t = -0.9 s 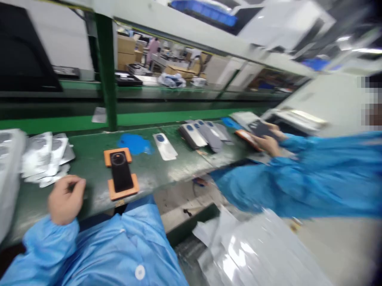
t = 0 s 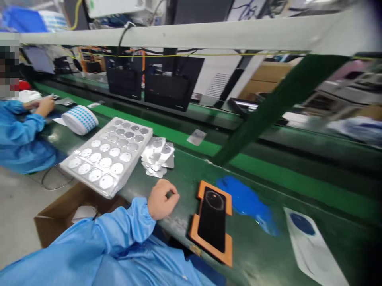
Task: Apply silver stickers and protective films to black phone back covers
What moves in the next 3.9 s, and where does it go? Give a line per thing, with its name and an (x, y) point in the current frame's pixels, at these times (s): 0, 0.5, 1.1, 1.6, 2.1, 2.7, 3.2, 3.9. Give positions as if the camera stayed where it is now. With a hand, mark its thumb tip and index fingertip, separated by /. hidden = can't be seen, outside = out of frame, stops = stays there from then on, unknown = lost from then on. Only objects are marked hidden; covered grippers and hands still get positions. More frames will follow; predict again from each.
round silver sticker: (106, 182) (106, 182) (101, 186) (212, 195) (215, 199) (216, 200) (223, 202) (216, 202)
phone back cover: (314, 249) (314, 249) (314, 249) (314, 249) (314, 249) (314, 249) (326, 249) (280, 243)
round blue protective film: (303, 224) (303, 224) (303, 224) (303, 224) (303, 224) (303, 224) (314, 224) (282, 216)
left hand: (176, 195)/(175, 194) (137, 181)/(136, 180) (113, 183)/(109, 180) (189, 199)/(187, 196) (190, 198)/(189, 198) (205, 200)/(205, 199) (217, 210)/(220, 205) (234, 220)/(226, 208)

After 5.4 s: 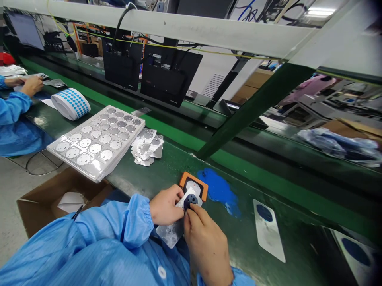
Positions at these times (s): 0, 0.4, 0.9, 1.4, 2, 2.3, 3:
phone back cover: (178, 219) (179, 220) (178, 212) (217, 228) (197, 201) (196, 201) (193, 203)
round blue protective film: (190, 202) (191, 203) (216, 187) hidden hidden hidden hidden
left hand: (180, 211)/(184, 200) (182, 212)/(185, 200) (173, 201)/(176, 187) (208, 217)/(212, 197) (174, 188)/(178, 183) (174, 188)/(178, 183) (192, 189)/(193, 184)
right hand: (188, 215)/(187, 210) (190, 209)/(189, 213) (232, 184)/(230, 184) unknown

